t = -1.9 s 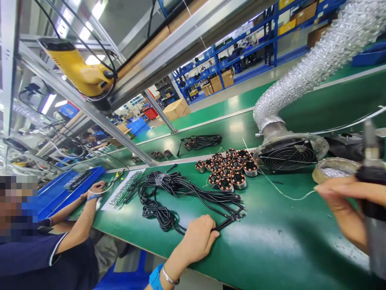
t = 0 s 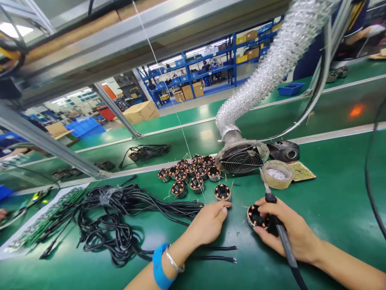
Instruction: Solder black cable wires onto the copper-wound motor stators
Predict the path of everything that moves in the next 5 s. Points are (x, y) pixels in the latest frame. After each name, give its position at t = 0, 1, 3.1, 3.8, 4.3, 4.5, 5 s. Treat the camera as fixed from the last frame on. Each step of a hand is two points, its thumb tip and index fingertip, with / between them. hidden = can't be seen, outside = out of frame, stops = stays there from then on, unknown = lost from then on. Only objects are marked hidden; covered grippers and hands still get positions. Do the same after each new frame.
soldering iron: (280, 227) (265, 234) (265, 220) (265, 225) (266, 221) (262, 221) (266, 220)
copper-wound motor stator: (257, 217) (252, 224) (254, 225) (256, 222) (253, 218) (250, 218) (253, 216)
black power cable: (124, 238) (124, 238) (144, 235) (140, 229) stops
left hand: (227, 210)/(235, 208) (232, 225)/(228, 235) (230, 242)/(220, 238) (235, 216)/(238, 228) (236, 212)/(237, 218) (229, 204)/(237, 221) (234, 210)/(232, 224)
right hand: (261, 224)/(258, 215) (248, 233)/(246, 219) (253, 232)/(250, 210) (248, 221)/(242, 214) (244, 214)/(244, 208) (242, 215)/(241, 207) (244, 213)/(244, 202)

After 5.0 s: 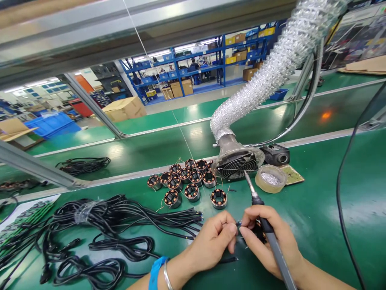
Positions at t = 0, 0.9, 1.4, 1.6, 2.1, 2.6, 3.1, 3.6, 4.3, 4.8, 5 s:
soldering iron: (270, 234) (270, 236) (272, 239) (261, 242) (271, 233) (285, 234) (301, 235) (299, 234) (287, 253) (290, 250) (289, 246)
left hand: (237, 223)/(233, 236) (235, 221)/(229, 227) (235, 219)/(231, 231) (240, 226)/(234, 237) (238, 222)/(232, 231) stops
right hand: (246, 226)/(247, 214) (245, 230)/(244, 217) (246, 230)/(248, 218) (244, 226)/(237, 227) (248, 220)/(242, 217) unknown

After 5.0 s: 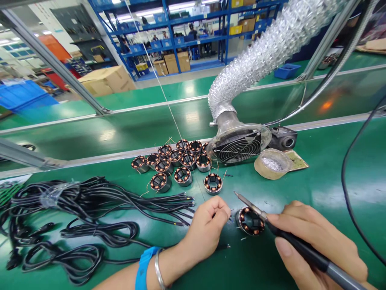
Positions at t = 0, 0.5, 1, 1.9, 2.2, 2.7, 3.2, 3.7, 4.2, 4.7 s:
soldering iron: (302, 248) (270, 236) (271, 235) (316, 244) (319, 248) (320, 260) (320, 267) (322, 263) (273, 248) (278, 249)
left hand: (227, 209)/(225, 218) (233, 210)/(226, 224) (237, 212)/(227, 224) (233, 209)/(225, 222) (234, 210)/(226, 225) (233, 210)/(227, 225) (234, 211)/(228, 226) (233, 211)/(227, 225) (238, 219)/(231, 236) (242, 219)/(233, 235)
right hand: (282, 232)/(269, 218) (246, 215)/(235, 215) (245, 219)/(238, 217) (294, 234)/(278, 216) (298, 238)/(290, 233) (290, 244)/(282, 239) (298, 254)/(290, 246) (297, 249)/(289, 239) (254, 227)/(240, 229) (253, 233)/(245, 230)

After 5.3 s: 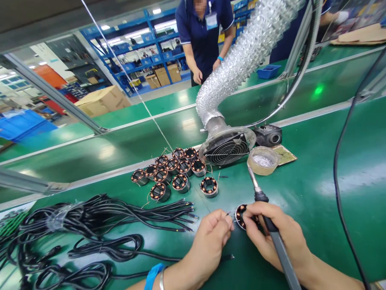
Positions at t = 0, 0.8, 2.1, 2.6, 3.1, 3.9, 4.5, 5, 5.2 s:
soldering iron: (273, 232) (326, 257) (320, 273) (332, 231) (276, 232) (259, 223) (256, 220) stops
left hand: (235, 215)/(231, 229) (233, 219)/(231, 233) (235, 216)/(229, 235) (235, 215)/(229, 235) (234, 214)/(230, 228) (231, 215)/(225, 221) (233, 219)/(232, 223) (230, 217)/(235, 222) (230, 225)/(234, 220)
right hand: (249, 217)/(246, 213) (302, 245)/(284, 237) (300, 259)/(279, 248) (300, 208)/(294, 194) (254, 222)/(248, 218) (245, 219)/(238, 216) (243, 215)/(231, 210) (241, 213)/(230, 203) (242, 212)/(233, 206)

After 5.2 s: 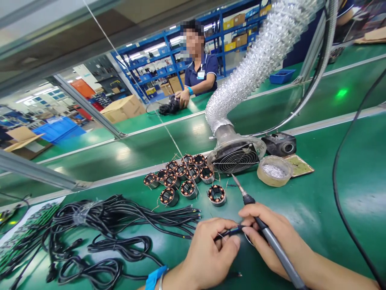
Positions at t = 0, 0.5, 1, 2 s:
soldering iron: (267, 233) (272, 238) (282, 232) (291, 243)
copper-wound motor stator: (257, 232) (259, 238) (289, 288) (289, 288)
copper-wound motor stator: (217, 195) (218, 195) (255, 230) (271, 232)
left hand: (238, 237)/(242, 232) (210, 204)/(216, 192) (228, 210)/(231, 215) (261, 227)/(249, 231)
right hand: (250, 224)/(241, 217) (260, 240)/(249, 227) (261, 240)/(255, 219) (266, 241)/(265, 224)

